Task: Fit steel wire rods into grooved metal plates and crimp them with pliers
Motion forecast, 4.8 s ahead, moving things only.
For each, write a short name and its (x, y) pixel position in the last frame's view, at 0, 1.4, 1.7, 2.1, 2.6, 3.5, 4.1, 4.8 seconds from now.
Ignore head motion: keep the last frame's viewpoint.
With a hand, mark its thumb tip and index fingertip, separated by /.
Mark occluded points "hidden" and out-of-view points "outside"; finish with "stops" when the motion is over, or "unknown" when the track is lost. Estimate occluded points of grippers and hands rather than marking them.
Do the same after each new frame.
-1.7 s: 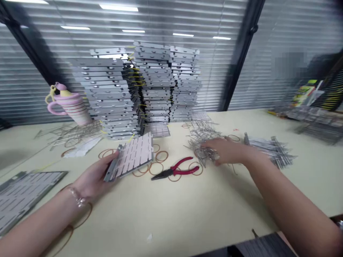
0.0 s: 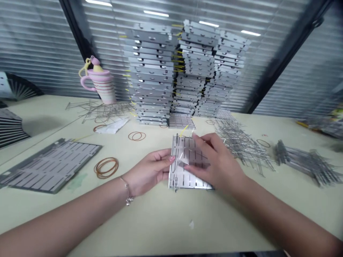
grooved metal plate: (190, 163) (194, 162) (193, 161) (192, 163) (175, 188) (165, 213) (162, 212) (159, 209)
red-handled pliers: (211, 163) (211, 163) (211, 163) (211, 163) (211, 163) (196, 167) (195, 166) (192, 168)
steel wire rod frame: (188, 153) (191, 164) (191, 162) (190, 163) (175, 186) (165, 211) (166, 203) (163, 203)
left hand: (178, 159)/(185, 153) (180, 162)/(179, 140) (178, 160)/(178, 139) (178, 160)/(179, 142) (173, 155)/(181, 148) (173, 178)/(182, 182) stops
right hand: (189, 165)/(191, 137) (185, 177)/(185, 153) (185, 174)/(184, 156) (184, 177)/(185, 164) (217, 176)/(209, 160) (217, 166)/(208, 167) (206, 166)/(207, 167) (204, 166)/(200, 160)

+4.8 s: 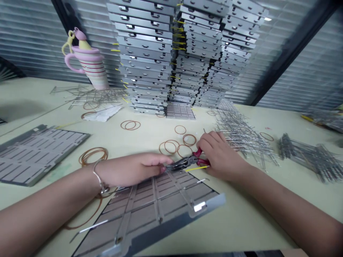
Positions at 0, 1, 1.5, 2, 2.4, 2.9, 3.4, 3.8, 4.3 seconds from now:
grooved metal plate: (150, 206) (148, 207) (151, 210) (113, 215) (99, 231) (116, 214) (149, 211) (155, 199) (186, 132)
red-handled pliers: (189, 161) (197, 157) (194, 163) (193, 164) (182, 173) (184, 173) (205, 160) (196, 162) (199, 155)
steel wire rod frame: (155, 198) (154, 201) (154, 206) (117, 208) (106, 221) (122, 206) (153, 209) (158, 197) (186, 130)
left hand: (167, 170)/(176, 173) (167, 170)/(178, 173) (165, 171)/(177, 175) (153, 198)/(166, 206) (151, 202)/(158, 222) (151, 200)/(164, 212) (158, 183)/(168, 181) (158, 172)/(167, 167) (156, 130)/(165, 146)
right hand: (203, 159)/(199, 152) (213, 157)/(211, 153) (208, 162)/(207, 159) (206, 158)/(197, 152) (202, 164)/(181, 157) (188, 154)/(181, 152) (218, 164)/(211, 159) (206, 177)/(191, 165) (217, 137)/(209, 136)

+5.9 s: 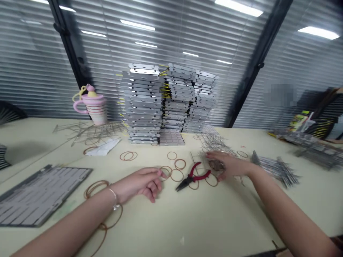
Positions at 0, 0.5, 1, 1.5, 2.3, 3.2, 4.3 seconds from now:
grooved metal plate: (40, 193) (40, 193) hidden hidden (174, 175) (175, 177) (173, 180)
steel wire rod frame: hidden (221, 154) (212, 153) (212, 156) (175, 170) (173, 175) (171, 177)
left hand: (166, 172)/(167, 178) (160, 170)/(162, 172) unknown
right hand: (221, 178)/(207, 155) (224, 159)/(220, 144) (211, 159)/(212, 139) (196, 169)/(195, 145) (177, 183)/(176, 160) (177, 189)/(175, 165) (177, 190)/(175, 166)

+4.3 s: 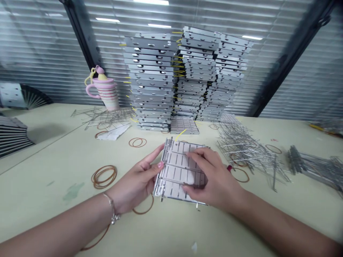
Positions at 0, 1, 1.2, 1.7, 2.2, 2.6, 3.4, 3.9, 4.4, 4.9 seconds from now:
grooved metal plate: (182, 171) (160, 225) (150, 229) (144, 231) (145, 231) (148, 231) (144, 236) (148, 236) (134, 236) outside
red-handled pliers: hidden (204, 169) (208, 168) (196, 184) (193, 185) (192, 187) (193, 188) (193, 188) (220, 167) (180, 191)
steel wire rod frame: (181, 168) (158, 224) (150, 227) (147, 226) (145, 227) (146, 229) (141, 234) (144, 233) (138, 234) (97, 253)
left hand: (167, 165)/(164, 146) (174, 192)/(183, 196) (168, 192)/(179, 195) (165, 194)/(176, 200) (165, 192)/(178, 199) (166, 193)/(181, 199) (165, 195)/(181, 197) (166, 195)/(177, 204) (162, 197)/(176, 203) (152, 216)/(147, 243)
right hand: (188, 185)/(187, 157) (217, 175)/(216, 175) (221, 173)/(217, 176) (210, 184)/(209, 187) (206, 183)/(200, 177) (204, 183)/(203, 182) (205, 183)/(205, 182) (207, 181)/(206, 182) (232, 169)/(228, 171) (194, 172)/(179, 171)

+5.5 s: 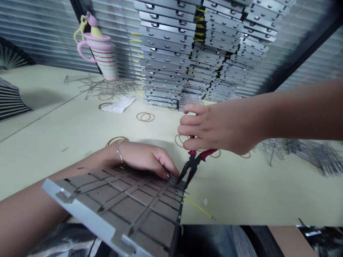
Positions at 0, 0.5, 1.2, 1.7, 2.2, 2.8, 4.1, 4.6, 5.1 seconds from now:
grooved metal plate: (126, 203) (124, 205) (124, 206) (128, 203) (163, 177) (206, 98) (193, 100) stops
red-handled pliers: (193, 163) (192, 166) (192, 168) (204, 155) (208, 148) stops
stack of grooved metal plates: (11, 100) (11, 100) (11, 100) (11, 100) (11, 100) (11, 100) hidden hidden (61, 120)
steel wire rod frame: (129, 198) (126, 200) (127, 200) (131, 197) (162, 174) (207, 96) hidden hidden hidden
steel wire rod frame: hidden hidden hidden hidden hidden hidden hidden (239, 130) (250, 122)
left hand: (169, 177)/(186, 190) (168, 179)/(186, 193) (168, 179)/(185, 192) (168, 179)/(183, 186) (174, 155)/(181, 156) (164, 121)/(168, 132) unknown
right hand: (206, 157)/(192, 148) (211, 154)/(195, 150) (212, 156)/(197, 151) (212, 151)/(210, 147) (202, 198)/(189, 179) (218, 106)/(215, 104) (223, 92)/(219, 91) (241, 140)/(236, 123) (245, 122)/(252, 104)

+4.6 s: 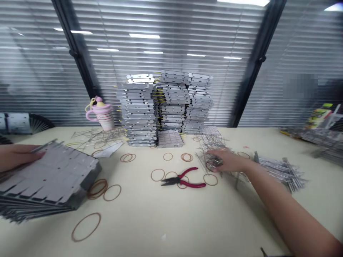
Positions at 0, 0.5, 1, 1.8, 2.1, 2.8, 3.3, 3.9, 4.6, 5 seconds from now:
grooved metal plate: hidden (149, 204) (167, 181) (166, 182) (165, 182) (168, 185) (159, 214) (151, 224) (146, 230) (146, 232)
steel wire rod frame: (210, 160) (212, 152) (166, 173) (166, 179) (166, 180) (165, 184) (159, 213) (149, 220) (150, 223) (149, 226)
right hand: (213, 169)/(206, 154) (208, 153)/(211, 137) (163, 188)/(165, 162) (164, 191)/(167, 166) (164, 193)/(167, 167) (161, 199)/(164, 174) (189, 166)/(190, 155) (192, 184)/(180, 182) (187, 182)/(183, 174) (188, 184)/(186, 178)

